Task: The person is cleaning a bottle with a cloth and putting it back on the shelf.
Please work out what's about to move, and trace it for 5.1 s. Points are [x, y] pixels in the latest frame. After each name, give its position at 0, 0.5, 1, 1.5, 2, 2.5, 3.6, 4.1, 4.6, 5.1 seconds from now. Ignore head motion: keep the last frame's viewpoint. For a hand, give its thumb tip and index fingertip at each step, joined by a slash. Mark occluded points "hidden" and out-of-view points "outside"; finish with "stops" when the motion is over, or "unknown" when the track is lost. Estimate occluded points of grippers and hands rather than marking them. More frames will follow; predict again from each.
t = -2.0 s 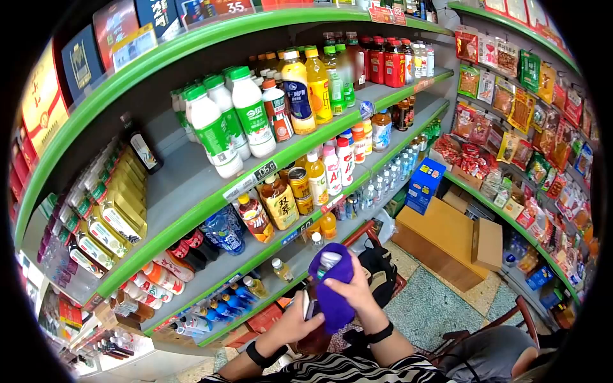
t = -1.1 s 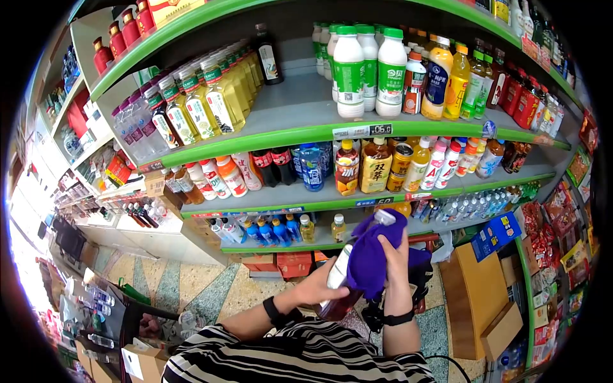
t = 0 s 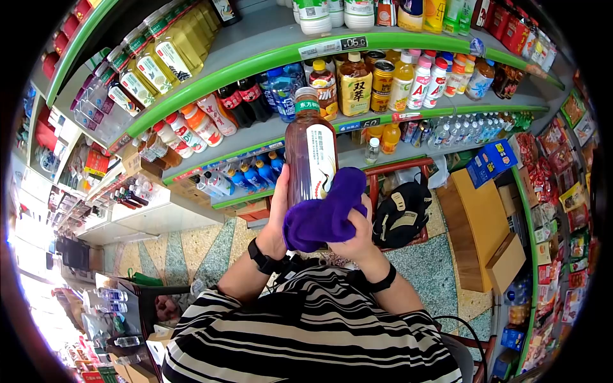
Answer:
purple cloth: [326, 215] [362, 195] [365, 194] [333, 217] [327, 229] hidden [196, 165] [213, 180] [222, 169] [222, 168]
dark red tea bottle: [311, 163] [321, 232] [330, 233] [296, 201] [283, 199] [279, 189] [180, 56] [200, 7] [214, 5] [212, 5]
left hand: [283, 164]/[321, 165] [323, 236]/[327, 200] [327, 239]/[322, 208] [286, 210]/[296, 197] [258, 198]/[289, 191] [279, 204]/[270, 172] [194, 143]/[201, 128] [209, 162]/[212, 154] [215, 153]/[217, 148] [217, 153]/[218, 148]
right hand: [317, 230]/[335, 205] [356, 172]/[389, 145] [361, 168]/[374, 148] [326, 203]/[323, 191] [338, 187]/[330, 170] [264, 183]/[281, 139] [168, 70]/[192, 29] [188, 12]/outside [210, 10]/[213, 4] [209, 8]/[212, 5]

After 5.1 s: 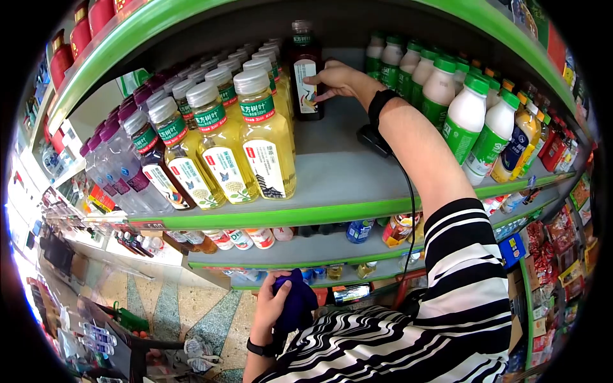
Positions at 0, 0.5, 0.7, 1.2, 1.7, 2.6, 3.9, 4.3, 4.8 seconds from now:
purple cloth: [296, 302] [295, 308] [291, 312] [280, 328] [260, 349] [229, 347] [128, 260] [135, 257] [136, 274]
dark red tea bottle: [151, 243] [151, 243] [151, 243] [151, 243] [151, 243] [151, 243] [151, 243] [144, 245] [138, 251]
left hand: [291, 284]/[290, 275] [289, 292]/[288, 285] [285, 297]/[284, 289] [278, 311]/[280, 305] [261, 331]/[262, 321] [218, 339]/[216, 327] [131, 250]/[128, 249] [137, 240]/[133, 238] [130, 247]/[128, 247]
right hand: [303, 82]/[303, 75] [303, 92]/[303, 83] [301, 92]/[302, 82] [348, 102]/[364, 75] [289, 332]/[289, 325] [230, 358]/[233, 338] [129, 260]/[129, 256] [135, 260]/[136, 255] [136, 274]/[139, 267]

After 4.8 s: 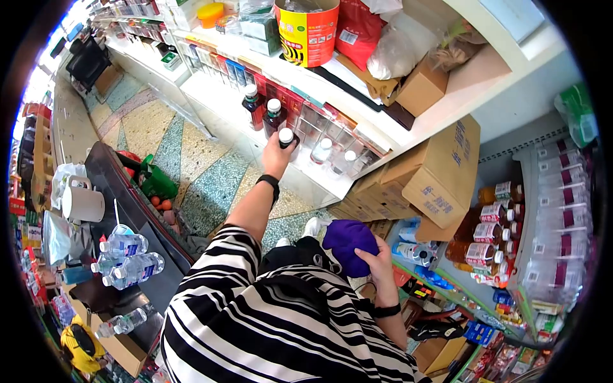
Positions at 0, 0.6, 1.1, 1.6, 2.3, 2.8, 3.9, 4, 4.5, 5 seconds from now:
purple cloth: [351, 245] [360, 266] [419, 336] [445, 357] [456, 360] [473, 353] [468, 357] [475, 364] [473, 367] [456, 370]
dark red tea bottle: [286, 146] [317, 234] [416, 322] [440, 348] [437, 363] [458, 346] [459, 367] [458, 369] [456, 366] [451, 366]
left hand: [295, 144]/[283, 138] [315, 223]/[307, 205] [425, 333]/[433, 316] [429, 380]/[439, 354] [446, 374]/[441, 359] [454, 356]/[468, 340] [463, 377]/[463, 364] [467, 376]/[460, 367] [454, 380]/[460, 363] [447, 378]/[452, 365]
right hand: [356, 250]/[360, 235] [358, 290]/[360, 270] [413, 337]/[444, 316] [450, 358]/[457, 344] [459, 365]/[463, 355] [479, 352]/[480, 352] [469, 362]/[469, 353] [476, 367]/[479, 358] [479, 368]/[479, 361] [464, 371]/[462, 361]

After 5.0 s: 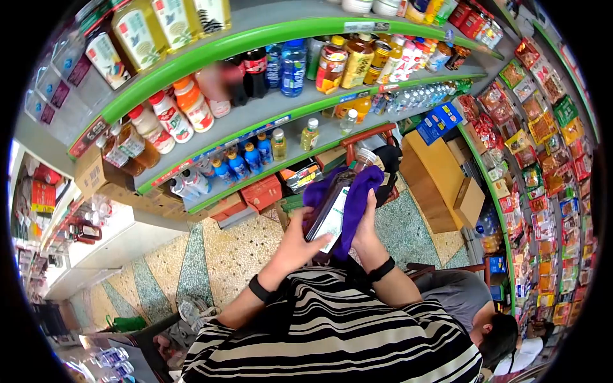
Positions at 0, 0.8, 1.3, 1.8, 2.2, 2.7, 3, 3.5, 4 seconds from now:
purple cloth: [352, 203] [349, 187] [379, 180] [396, 193] [385, 212] [373, 223] [385, 222] [395, 178] [387, 186]
dark red tea bottle: [332, 211] [315, 223] [348, 200] [375, 157] [353, 161] [338, 184] [343, 191] [361, 231] [374, 192]
left hand: [327, 234]/[314, 212] [295, 215]/[317, 219] [358, 214]/[338, 192] [383, 194]/[351, 166] [342, 178]/[367, 163] [344, 209]/[345, 194] [349, 218]/[342, 206] [349, 217]/[360, 218] [383, 207]/[362, 193]
right hand: [369, 189]/[342, 186] [358, 182]/[353, 160] [379, 170]/[375, 148] [385, 204]/[382, 190] [375, 236]/[390, 195] [364, 245]/[364, 204] [371, 246]/[371, 196] [405, 161]/[392, 152] [391, 175]/[378, 166]

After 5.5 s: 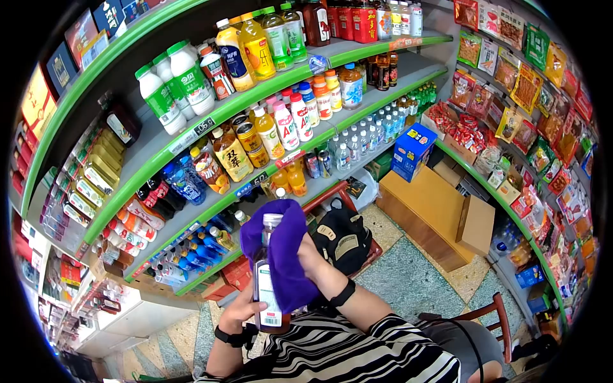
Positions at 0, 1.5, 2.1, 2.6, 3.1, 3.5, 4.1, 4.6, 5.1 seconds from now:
purple cloth: [285, 251] [250, 278] [265, 295] [271, 293] [279, 294] [273, 298] [253, 325] [247, 317] [210, 317]
dark red tea bottle: [271, 282] [209, 259] [217, 274] [225, 272] [235, 271] [233, 274] [213, 262] [199, 268] [175, 267]
left hand: [266, 305]/[267, 273] [201, 281]/[223, 263] [206, 296]/[228, 279] [218, 296]/[235, 280] [232, 296]/[250, 282] [231, 301]/[250, 289] [220, 290]/[227, 270] [211, 290]/[218, 274] [181, 290]/[189, 273]
right hand: [280, 243]/[274, 226] [258, 293]/[246, 264] [503, 325]/[282, 308] unknown

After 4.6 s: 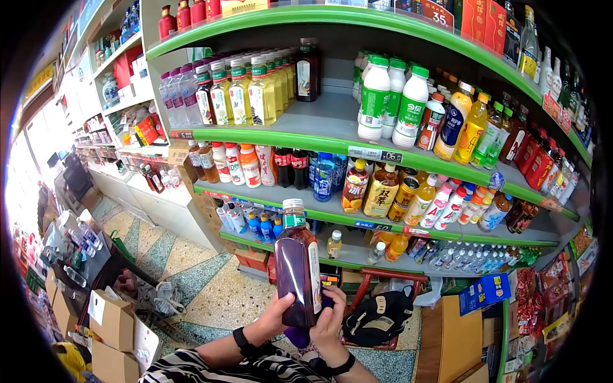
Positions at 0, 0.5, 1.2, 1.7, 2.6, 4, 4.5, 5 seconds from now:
purple cloth: [298, 336] [263, 308] [228, 255] [216, 237] [224, 225] [226, 230] stops
dark red tea bottle: [298, 268] [271, 244] [269, 190] [260, 175] [264, 179] [304, 76] [305, 81] [301, 75]
left hand: [293, 295]/[305, 283] [262, 268]/[277, 257] [253, 239]/[263, 210] [245, 226]/[243, 192] [230, 197]/[245, 190] [221, 203]/[234, 210] [220, 204]/[229, 212] [220, 209]/[229, 216]
right hand: [326, 307]/[327, 292] [282, 280]/[294, 262] [254, 194]/[281, 178] [231, 179]/[264, 162] [238, 187]/[270, 168] [290, 72]/[321, 69] [291, 89]/[324, 80] [291, 87]/[316, 77]

